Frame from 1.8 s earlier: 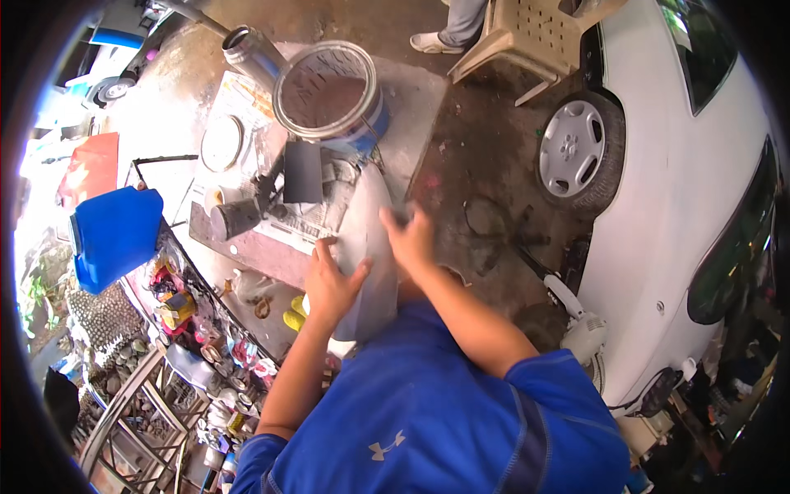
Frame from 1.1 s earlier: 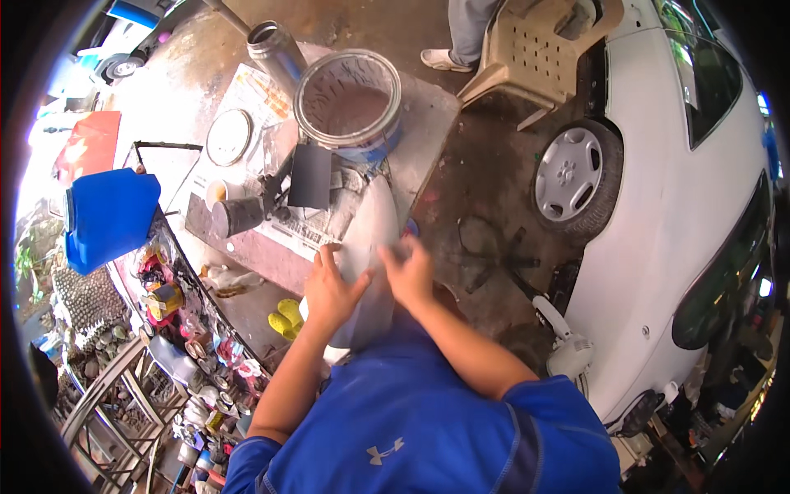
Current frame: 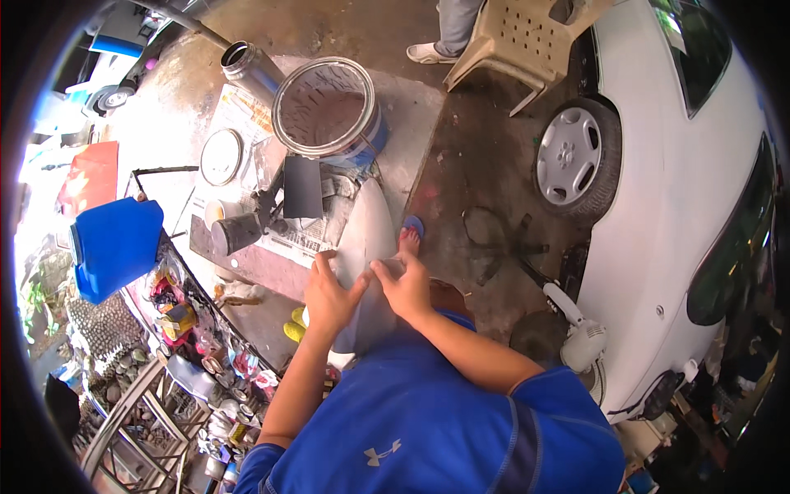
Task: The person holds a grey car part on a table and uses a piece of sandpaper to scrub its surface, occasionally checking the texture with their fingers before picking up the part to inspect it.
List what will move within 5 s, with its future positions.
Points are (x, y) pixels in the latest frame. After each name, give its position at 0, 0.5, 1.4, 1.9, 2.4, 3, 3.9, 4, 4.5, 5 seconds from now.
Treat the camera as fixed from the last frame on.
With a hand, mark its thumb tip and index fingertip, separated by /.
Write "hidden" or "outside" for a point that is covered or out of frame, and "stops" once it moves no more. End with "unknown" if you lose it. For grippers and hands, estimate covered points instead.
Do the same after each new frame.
grey car part: (367, 264) (367, 263) (368, 264) (364, 262) (352, 267) (348, 267) (349, 268) (349, 272) (351, 266) (354, 267)
piece of dark sandpaper: (390, 267) (399, 236) (395, 255) (401, 201) (394, 212) (408, 229) (382, 196) (377, 259) (390, 230) (391, 185)
left hand: (368, 276)/(331, 256) (368, 274)/(331, 255) (369, 272)/(331, 252) (366, 261)/(327, 239) (365, 239)/(338, 224) (342, 242)/(317, 264) (368, 289)/(329, 254) (369, 294)/(330, 263) (370, 286)/(331, 259) (372, 288)/(332, 263)
right hand: (374, 253)/(396, 237) (382, 234)/(400, 233) (377, 248)/(396, 240) (381, 199)/(391, 202) (375, 211)/(383, 212) (392, 223)/(398, 225) (364, 200)/(385, 203) (360, 241)/(381, 237) (369, 229)/(389, 230) (373, 183)/(386, 192)

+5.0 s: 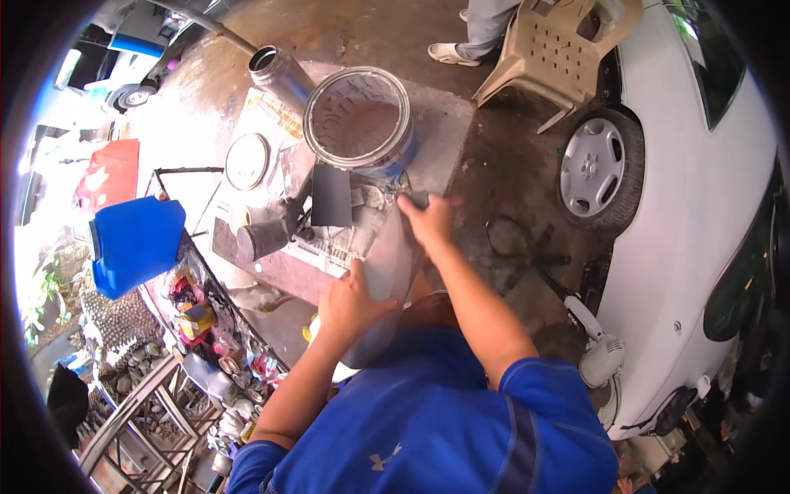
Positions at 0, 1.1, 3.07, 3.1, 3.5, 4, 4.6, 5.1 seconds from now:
piece of dark sandpaper: (417, 200) (423, 238) (424, 243) (422, 242) (410, 210) (389, 274) (402, 211) (395, 256)
left hand: (398, 303)/(359, 278) (398, 299)/(363, 274) (398, 298)/(368, 257) (397, 309)/(368, 260) (395, 315)/(367, 264) stops
right hand: (400, 199)/(412, 207) (410, 236)/(419, 242) (409, 254)/(418, 233) (409, 254)/(419, 231) (404, 225)/(401, 207) (392, 291)/(383, 265) (397, 242)/(389, 216) (397, 280)/(390, 251)

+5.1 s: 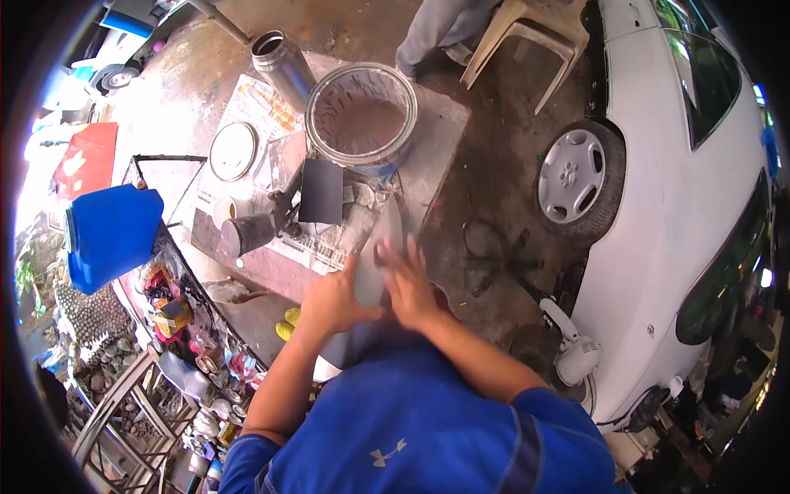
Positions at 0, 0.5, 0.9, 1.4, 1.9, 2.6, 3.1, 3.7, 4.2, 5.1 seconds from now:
grey car part: (368, 284) (373, 283) (370, 281) (362, 287) (354, 306) (366, 309) (371, 300) (362, 298) (361, 301) (339, 330)
piece of dark sandpaper: (385, 254) (402, 202) (416, 188) (421, 242) (388, 235) (397, 244) (409, 228) (404, 214) (396, 229) (408, 282)
left hand: (378, 316)/(351, 261) (381, 312)/(353, 258) (383, 302)/(349, 251) (386, 257)/(371, 242) (373, 308)/(357, 283) (389, 308)/(386, 286) (388, 305)/(373, 289) (375, 300)/(369, 278) (369, 296)/(363, 276) (391, 296)/(376, 277)
right hand: (386, 279)/(381, 249) (394, 220)/(394, 198) (420, 188)/(412, 193) (424, 246)/(415, 236) (384, 249)/(383, 223) (397, 254)/(393, 244) (409, 240)/(405, 236) (400, 233)/(395, 208) (400, 236)/(397, 216) (427, 255)/(397, 240)

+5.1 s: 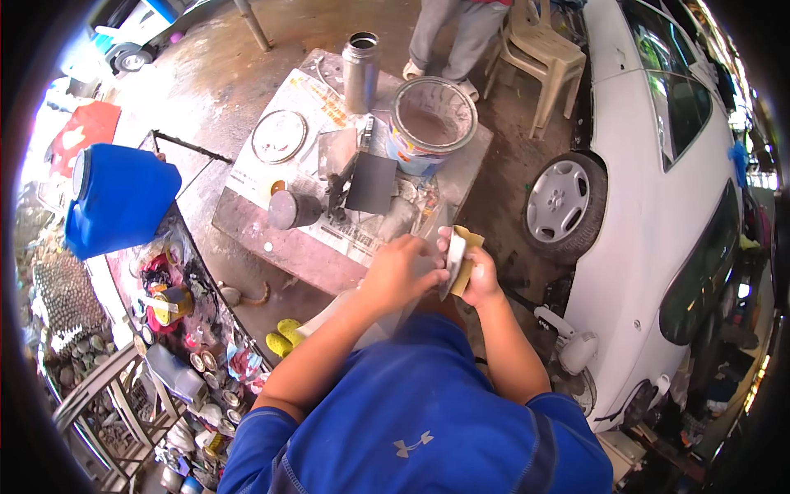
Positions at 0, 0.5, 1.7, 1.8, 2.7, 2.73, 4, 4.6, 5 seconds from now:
grey car part: (385, 309) (362, 303) (395, 282) (394, 281) (390, 279) (390, 279) (394, 267) stops
piece of dark sandpaper: (452, 263) (441, 257) (435, 243) (433, 252) (422, 245) (421, 244) (438, 242) (453, 230) (421, 258)
left hand: (440, 274)/(426, 257) (436, 257)/(434, 254) (407, 281)/(375, 275) (404, 280)/(374, 275) (407, 243)/(405, 251) (404, 240)/(402, 248) (396, 282)/(380, 256) stops
right hand: (468, 241)/(440, 229) (442, 246)/(434, 242) (424, 241)/(429, 238) (422, 250)/(424, 247) (438, 234)/(433, 231) (437, 236)/(427, 235) (435, 243)/(439, 237) (440, 226)/(447, 229) (408, 252)/(421, 255)

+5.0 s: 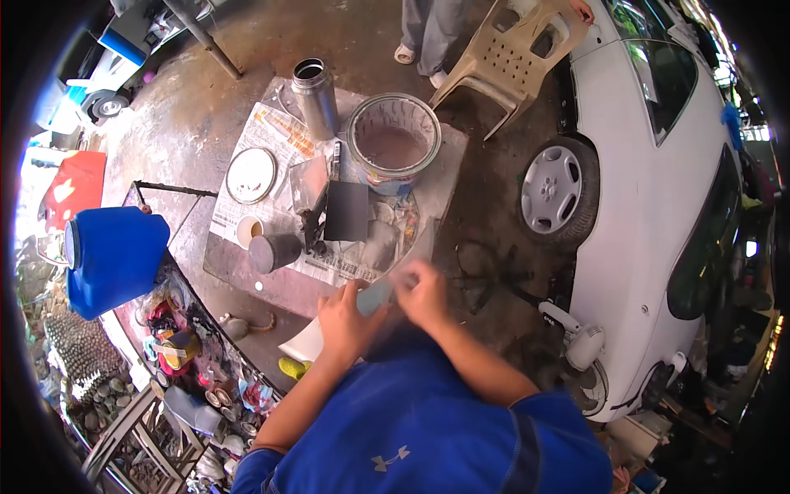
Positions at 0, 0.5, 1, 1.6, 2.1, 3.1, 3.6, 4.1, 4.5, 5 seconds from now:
piece of dark sandpaper: (406, 279) (422, 254) (430, 254) (419, 266) (431, 242) (408, 286) (432, 240) (424, 265) (434, 251) (426, 259)
right hand: (392, 276)/(406, 276) (409, 249)/(421, 257) (415, 250)/(425, 257) (406, 259)/(418, 265) (417, 236)/(427, 246) (396, 275)/(409, 281) (415, 251)/(425, 261) (410, 260)/(422, 271) (420, 247)/(433, 259) (411, 254)/(425, 263)

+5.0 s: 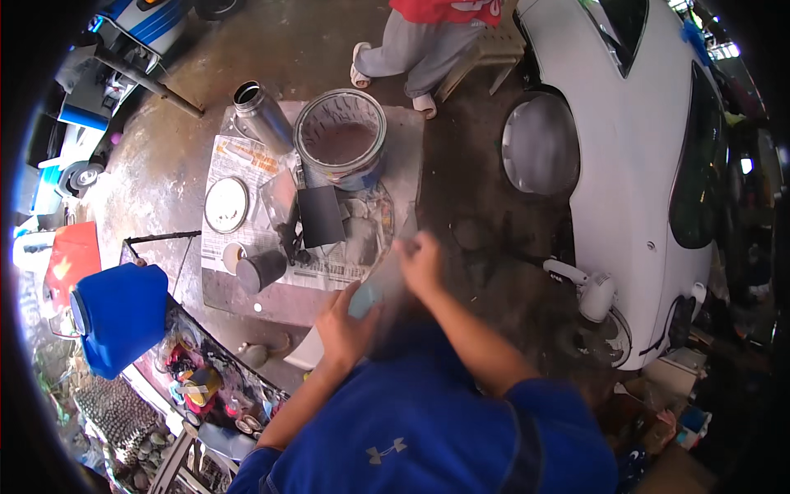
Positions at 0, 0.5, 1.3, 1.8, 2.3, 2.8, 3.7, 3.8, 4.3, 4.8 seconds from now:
piece of dark sandpaper: (410, 246) (390, 281) (409, 240) (413, 241) (417, 245) (413, 243) (419, 233) (403, 258) (408, 248) (407, 247)
right hand: (394, 244)/(410, 249) (374, 278)/(391, 275) (394, 241)/(411, 248) (395, 241)/(410, 247) (404, 243)/(420, 246) (397, 246)/(413, 251) (407, 232)/(417, 230) (391, 255)/(401, 250) stops

